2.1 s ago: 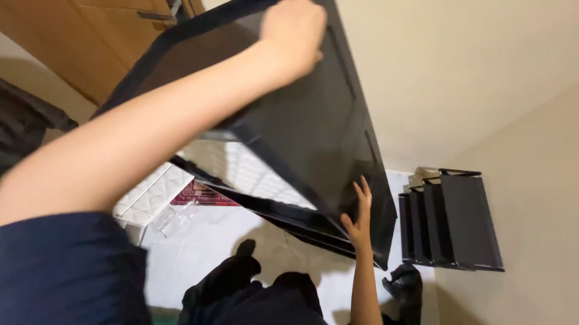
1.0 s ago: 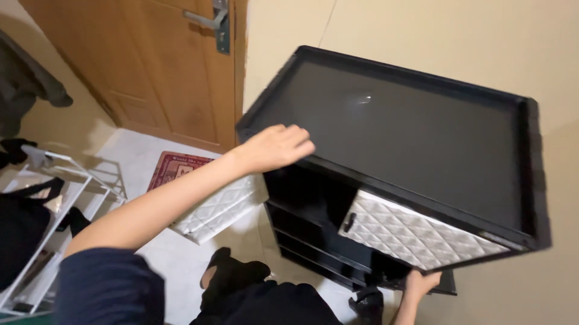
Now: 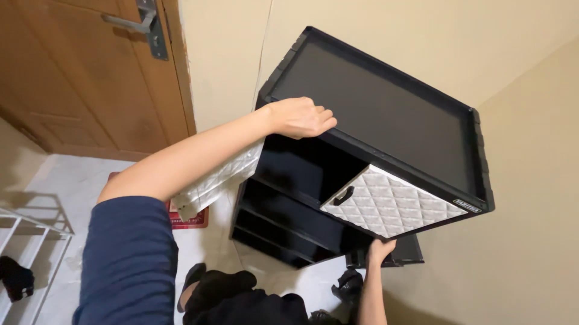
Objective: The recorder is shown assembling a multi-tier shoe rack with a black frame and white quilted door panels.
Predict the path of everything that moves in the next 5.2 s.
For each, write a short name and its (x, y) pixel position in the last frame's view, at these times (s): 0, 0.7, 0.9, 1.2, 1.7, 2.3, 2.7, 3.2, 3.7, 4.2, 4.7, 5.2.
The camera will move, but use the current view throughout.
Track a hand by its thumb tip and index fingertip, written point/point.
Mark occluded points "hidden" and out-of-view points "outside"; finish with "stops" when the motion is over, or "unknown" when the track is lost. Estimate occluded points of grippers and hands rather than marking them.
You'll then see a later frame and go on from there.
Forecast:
black shoe cabinet frame: (348, 167) (358, 166) (356, 168) (354, 174) (357, 165) (321, 188) (325, 199) (325, 198) (320, 201) (319, 200) stops
left hand: (318, 126)/(320, 121) (327, 137)/(328, 132) (322, 139)/(324, 134) (318, 156)/(320, 153) (265, 120)/(263, 94) (252, 194)/(241, 180) (259, 196)/(255, 188) (263, 190)/(260, 181) (266, 182)/(261, 175) (263, 179)/(257, 168) (262, 191)/(257, 181) (260, 196)/(256, 187)
right hand: (381, 234)/(393, 224) (388, 225)/(397, 215) (388, 226)/(396, 217) (389, 228)/(395, 224) (397, 228)/(406, 227) (393, 227)/(406, 226) (332, 249)/(333, 250) (308, 249)/(308, 239) (310, 249)/(310, 239) (340, 253)/(356, 254) (354, 239)/(365, 238) (353, 238)/(366, 239)

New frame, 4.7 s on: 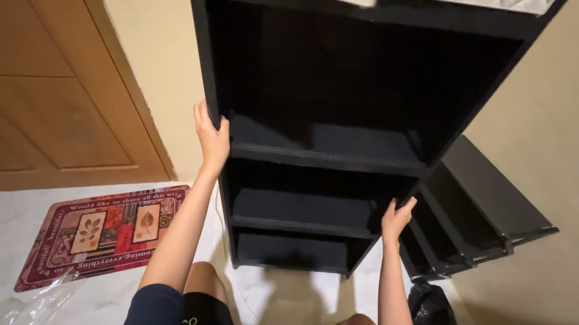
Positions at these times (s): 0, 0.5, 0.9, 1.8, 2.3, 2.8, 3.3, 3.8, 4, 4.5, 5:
black shoe cabinet frame: (326, 131) (325, 134) (328, 142) (339, 103) stops
white quilted door panel: hidden hidden hidden outside outside outside (90, 14) (87, 73) stops
white quilted door panel: (489, 5) (489, 5) (489, 5) outside outside (427, 25) stops
left hand: (222, 117)/(209, 95) (220, 124)/(209, 104) (219, 133)/(207, 114) outside outside (17, 27)/outside (24, 39)/outside (230, 148)/(227, 133) (265, 135)/(260, 121) (280, 94)/(280, 87) (298, 95)/(311, 95)
right hand: (394, 197)/(411, 191) (391, 199)/(412, 195) (385, 202)/(405, 197) outside (503, 6)/outside (384, 60)/(405, 46) (274, 33)/(263, 10) (352, 111)/(361, 102) (362, 113)/(373, 103) (363, 110)/(372, 104) (360, 110)/(368, 102)

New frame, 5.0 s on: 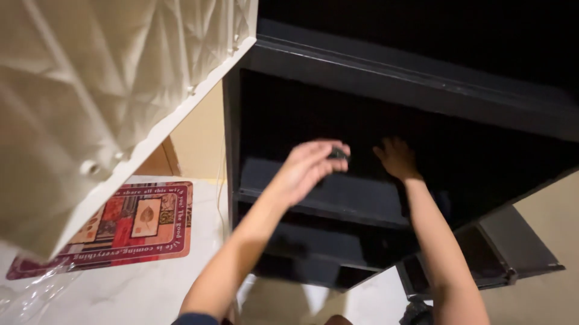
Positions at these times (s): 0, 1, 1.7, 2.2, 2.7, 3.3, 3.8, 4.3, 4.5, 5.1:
black shoe cabinet frame: (362, 149) (362, 149) (362, 149) (362, 149) (343, 176) (333, 165) (324, 235) stops
white quilted door panel: (109, 99) (109, 99) (109, 99) (109, 99) (109, 99) (109, 99) (109, 99) (384, 97) (367, 61) outside
small black plastic clip: (337, 154) outside outside hidden hidden hidden hidden hidden hidden hidden
left hand: (327, 146)/(340, 147) outside outside (157, 299)/(129, 277) (230, 213)/(218, 188) (231, 211)/(222, 185) (206, 162)/(179, 133) (375, 131)/(454, 155) (375, 107)/(458, 100) (368, 100)/(421, 52)
right hand: (375, 148)/(382, 139) (352, 147)/(352, 139) unknown

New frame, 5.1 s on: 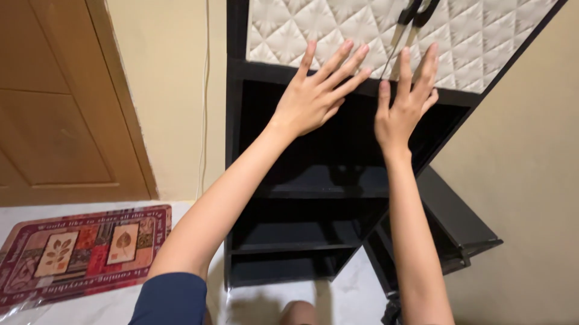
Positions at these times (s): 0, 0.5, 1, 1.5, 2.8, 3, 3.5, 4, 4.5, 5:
black shoe cabinet frame: (330, 158) (330, 158) (322, 144) (324, 155) (332, 151) (321, 146) (315, 144) (310, 137) (310, 142) (330, 153)
white quilted door panel: (321, 32) (321, 41) (321, 41) (321, 41) (321, 41) (321, 41) (321, 41) (321, 41) (217, 82) (315, 58)
white quilted door panel: (466, 41) (414, 60) stops
left hand: (340, 99)/(370, 64) (284, 114)/(291, 89) (245, 180)/(224, 168) (226, 206)/(220, 193) (232, 173)/(228, 160) (224, 181)/(218, 169) (220, 184)/(213, 171) (219, 183)/(213, 170) (245, 158)/(171, 124) (334, 116)/(353, 81)
right hand: (384, 77)/(407, 47) (408, 117)/(444, 97) (383, 194)/(395, 182) (371, 214)/(375, 212) (365, 227)/(369, 224) (363, 224)/(365, 224) (358, 205)/(360, 202) (353, 195)/(355, 193) (352, 198)/(364, 187) (379, 165)/(411, 151)

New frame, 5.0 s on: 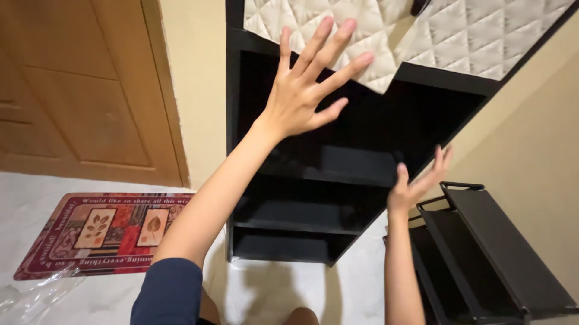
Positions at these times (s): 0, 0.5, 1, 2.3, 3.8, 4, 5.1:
white quilted door panel: (330, 36) outside stops
white quilted door panel: (479, 36) (497, 13) (493, 22) hidden hidden hidden hidden
left hand: (346, 100)/(363, 58) (343, 73)/(366, 19) (313, 103)/(337, 57) outside unknown
right hand: (400, 161)/(439, 148) (362, 71)/(391, 25) (367, 76)/(398, 37) outside outside outside outside

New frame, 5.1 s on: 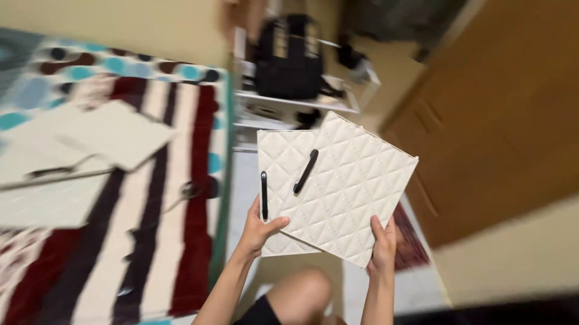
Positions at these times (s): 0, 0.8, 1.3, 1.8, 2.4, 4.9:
white quilted door panel: (288, 191) (450, 250) (505, 291) (473, 281) (499, 304) outside
white quilted door panel: (348, 190) outside outside outside outside hidden
left hand: (288, 219)/(278, 191) (399, 245)/(403, 225) (442, 275)/(449, 258) (425, 269)/(432, 255) (441, 274)/(449, 263) outside
right hand: (373, 217)/(376, 200) outside outside outside outside unknown

